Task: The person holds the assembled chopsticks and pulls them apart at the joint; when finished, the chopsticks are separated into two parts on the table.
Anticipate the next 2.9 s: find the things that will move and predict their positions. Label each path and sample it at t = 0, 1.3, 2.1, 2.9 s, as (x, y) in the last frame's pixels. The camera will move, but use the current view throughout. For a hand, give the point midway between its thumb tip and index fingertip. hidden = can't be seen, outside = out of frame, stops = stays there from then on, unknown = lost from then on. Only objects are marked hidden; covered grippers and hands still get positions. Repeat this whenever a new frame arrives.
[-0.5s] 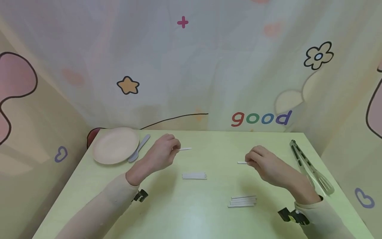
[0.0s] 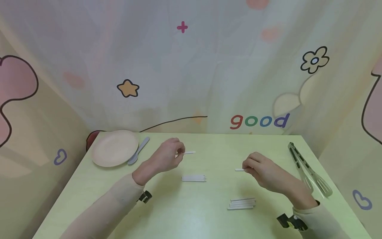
white chopstick tip half: (187, 153) (194, 165) (194, 170) (194, 174)
white chopstick handle half: (242, 170) (236, 190) (236, 194) (236, 197)
left hand: (186, 152) (192, 161) (194, 166) (194, 169)
right hand: (244, 167) (236, 184) (236, 189) (236, 191)

